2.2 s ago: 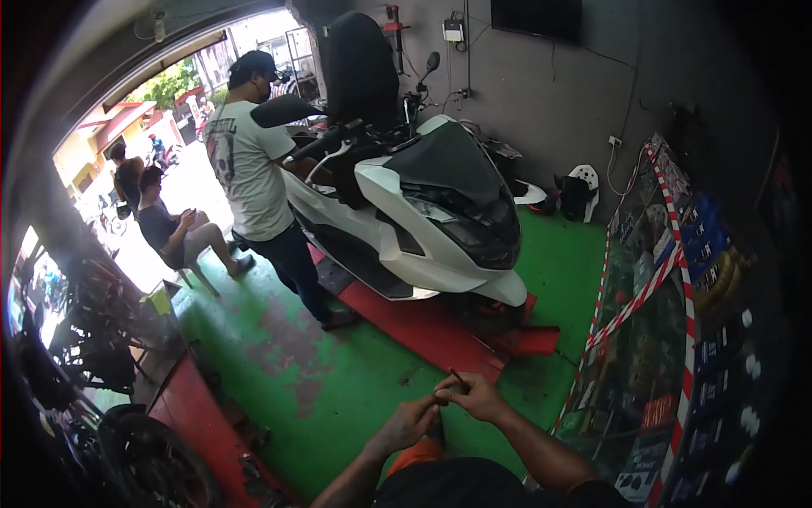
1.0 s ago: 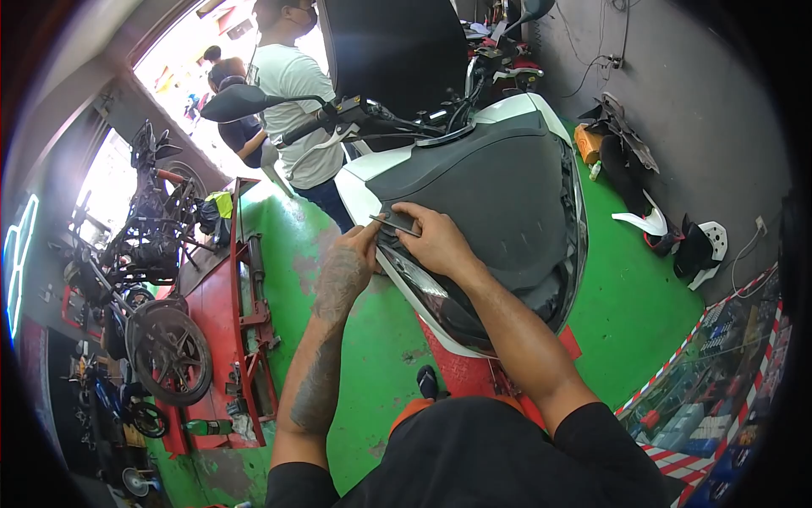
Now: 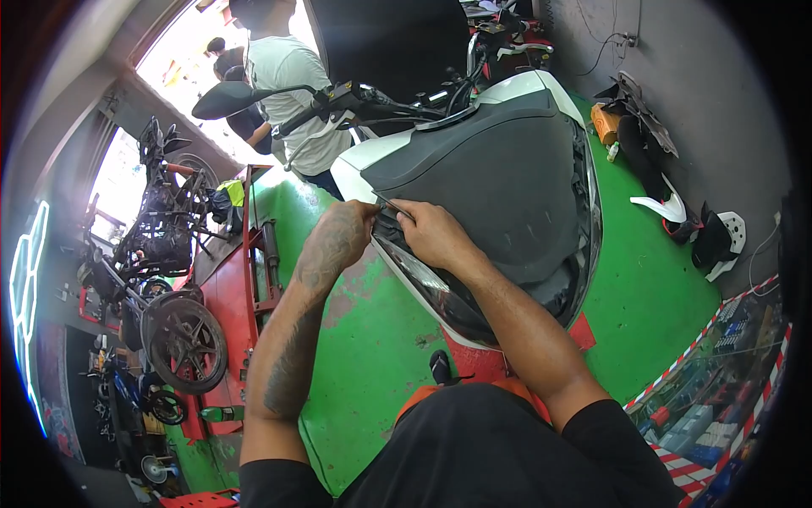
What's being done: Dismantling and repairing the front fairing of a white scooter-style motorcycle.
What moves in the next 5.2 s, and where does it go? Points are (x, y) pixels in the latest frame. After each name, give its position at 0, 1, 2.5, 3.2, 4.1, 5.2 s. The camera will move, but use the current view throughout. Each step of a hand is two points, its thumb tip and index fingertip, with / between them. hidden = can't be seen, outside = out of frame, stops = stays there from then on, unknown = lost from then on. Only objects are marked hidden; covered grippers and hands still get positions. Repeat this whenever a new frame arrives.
red-handled screwdriver: hidden (304, 242) (466, 309) (481, 318) (479, 319) (473, 312)
thin black metal pry tool: (396, 207) (393, 205) hidden (520, 334) (502, 326) hidden
left hand: (370, 219)/(379, 208) (358, 226)/(357, 229) (461, 318)/(464, 308) (479, 324)/(481, 316) (486, 319)/(487, 314) (470, 321)/(469, 312)
right hand: (402, 216)/(394, 204) (399, 215)/(395, 202) (506, 257)/(501, 250) (509, 333)/(504, 313) (497, 331)/(492, 296) (491, 339)/(491, 299)

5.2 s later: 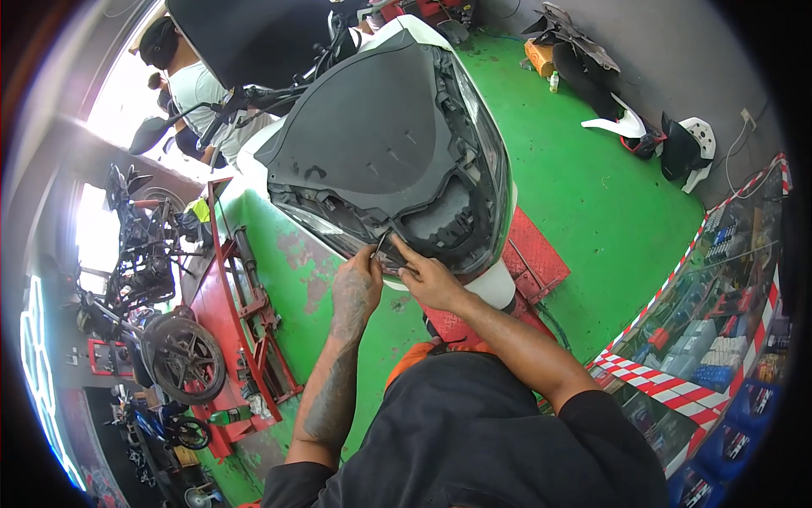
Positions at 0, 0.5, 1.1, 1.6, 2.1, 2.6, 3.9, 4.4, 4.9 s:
red-handled screwdriver: (377, 250) (369, 242) (379, 249) (378, 245) (372, 238) (330, 293) (382, 320) (458, 286) (450, 279)
thin black metal pry tool: hidden hidden hidden hidden hidden hidden (476, 263) (559, 257) (551, 240)
left hand: (374, 258)/(374, 252) (359, 249)/(360, 246) (377, 263)/(373, 257) (375, 265)/(371, 257) (360, 245)/(358, 247) (369, 259)/(367, 254) (381, 323)/(390, 327) (456, 295)/(463, 288) (451, 281)/(453, 274)
right hand: (404, 274)/(396, 236) (400, 273)/(397, 231) (404, 276)/(397, 230) (405, 277)/(396, 232) (406, 278)/(396, 233) (406, 281)/(396, 235) (463, 276)/(461, 278) (548, 278)/(539, 263) (540, 259)/(536, 266)

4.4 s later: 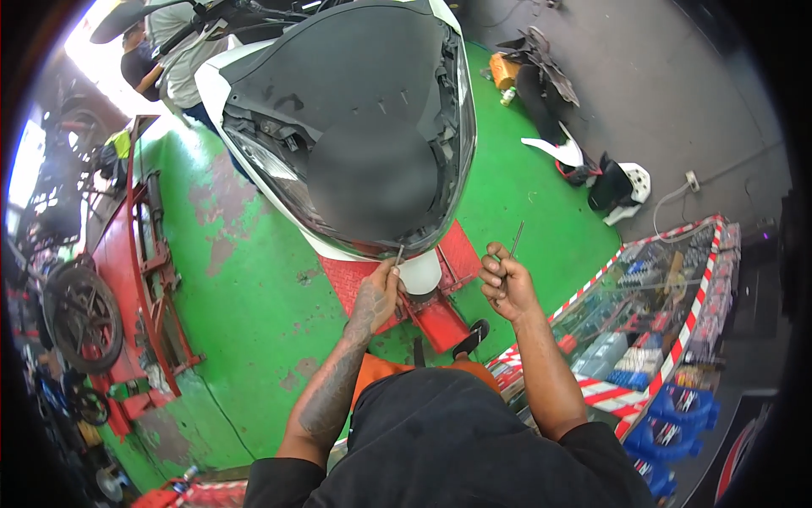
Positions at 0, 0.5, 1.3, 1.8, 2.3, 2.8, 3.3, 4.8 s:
red-handled screwdriver: (397, 262) (388, 254) (394, 251) (394, 254) (389, 250) (353, 304) (383, 253) (380, 245)
thin black metal pry tool: (513, 249) (500, 233) (400, 228) (398, 230) (432, 235) (427, 233) (427, 232) (420, 228)
left hand: (396, 271)/(402, 265) (390, 256)/(391, 249) (398, 252)/(403, 244) (398, 259)/(398, 252) (388, 260)/(383, 253) (384, 264)/(381, 256) (381, 266)/(377, 264) (377, 248)/(373, 250)
right hand: (497, 267)/(492, 251) (487, 248)/(481, 255) (403, 235)/(411, 219) (403, 235)/(410, 221) (408, 250)/(400, 250) (397, 242)/(393, 244) (397, 243)/(392, 245) (389, 240)/(386, 245)

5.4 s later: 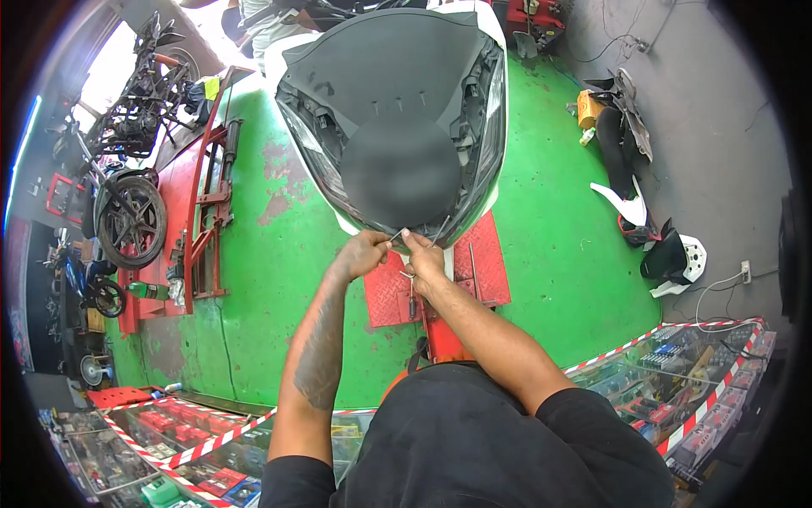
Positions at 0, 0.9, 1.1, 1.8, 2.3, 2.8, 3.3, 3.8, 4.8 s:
red-handled screwdriver: (391, 239) (349, 267) (346, 251) (397, 272) (437, 234) (433, 235) (382, 240) (381, 207) (449, 180)
thin black metal pry tool: (438, 232) hidden hidden (446, 265) hidden hidden hidden (452, 233) hidden
left hand: (386, 244)/(390, 245) (385, 250)/(382, 249) (387, 247)/(386, 245) (397, 281)/(398, 274) (436, 244)/(433, 246) (429, 247)/(426, 238) (425, 231)/(422, 229) (424, 220)/(418, 222) (451, 184)/(446, 191)
right hand: (404, 230)/(401, 235) (411, 231)/(410, 233) (412, 229)/(408, 232) (452, 250)/(442, 258) (445, 232)/(441, 234) (439, 231)/(435, 234) (436, 232)/(431, 237) (445, 232)/(448, 222) (462, 173)/(453, 181)

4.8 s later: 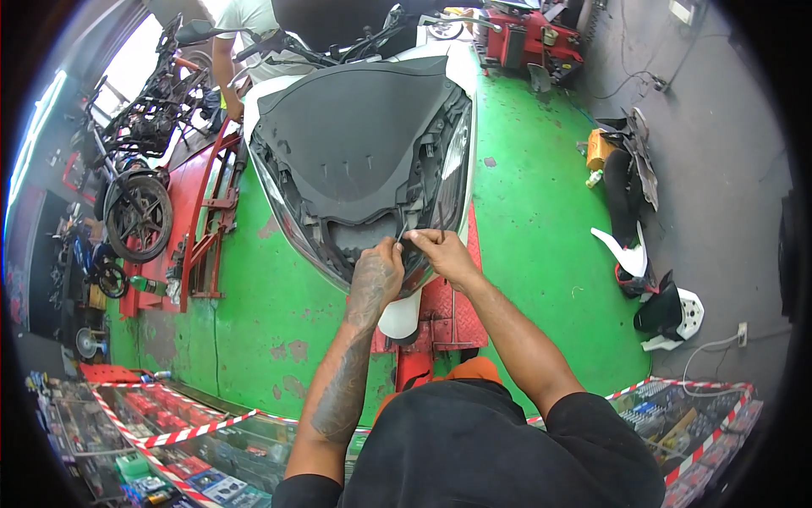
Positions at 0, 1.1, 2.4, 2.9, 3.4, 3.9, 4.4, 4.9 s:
red-handled screwdriver: (398, 240) (401, 238) (340, 229) (340, 242) (338, 235) (339, 230) (349, 256) hidden
thin black metal pry tool: hidden (434, 230) (426, 211) (421, 225) (430, 214) (428, 214) (418, 218) (458, 243)
left hand: (398, 245)/(396, 250) (403, 235)/(400, 247) (384, 231)/(382, 229) (384, 229)/(383, 228) (387, 225)/(385, 222) (389, 226)/(387, 222) (348, 265)/(340, 268) (328, 362)/(334, 367)
right hand: (413, 234)/(406, 238) (407, 230)/(406, 241) (414, 220)/(425, 217) (412, 224)/(419, 213) (414, 218)/(426, 208) (413, 219)/(424, 210) (413, 220)/(414, 214) (456, 239)/(448, 241)

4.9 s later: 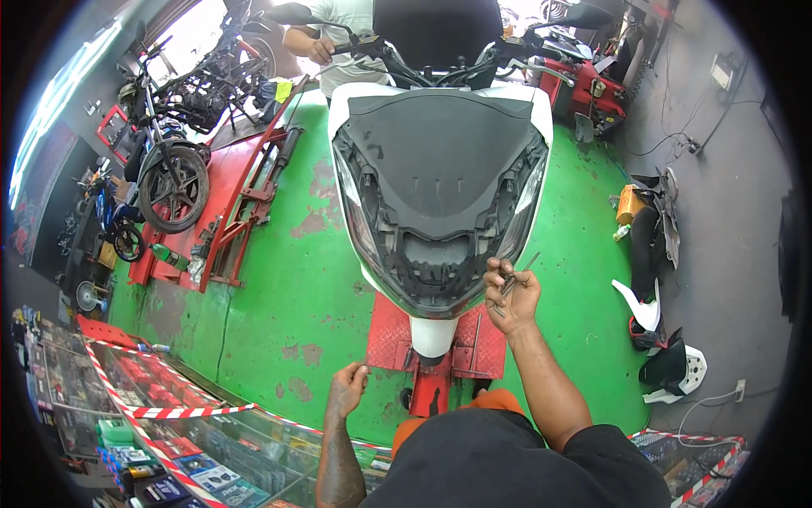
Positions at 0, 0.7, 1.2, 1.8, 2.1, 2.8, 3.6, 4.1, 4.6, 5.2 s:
red-handled screwdriver: hidden hidden hidden hidden hidden (522, 145) (439, 353) (435, 332) (415, 384) (459, 450)
thin black metal pry tool: (520, 272) (577, 156) (536, 138) (532, 139) (533, 137) (524, 134) (531, 267) (526, 348) (488, 370) (438, 354)
left hand: (366, 369)/(370, 375) (511, 171)/(513, 153) (515, 153)/(516, 137) (519, 151)/(515, 138) (519, 147)/(514, 138) (522, 154)/(517, 140) (411, 323)/(404, 326) (424, 303)/(422, 304) (400, 378)/(408, 375) (440, 455)/(446, 453)
right hand: (519, 268)/(512, 269) (554, 155)/(547, 156) (525, 144)/(526, 133) (524, 144)/(524, 133) (527, 141)/(522, 128) (528, 140)/(520, 128) (531, 283)/(530, 291) (513, 353)/(512, 365) (488, 378)/(489, 385) (435, 371)/(434, 363)

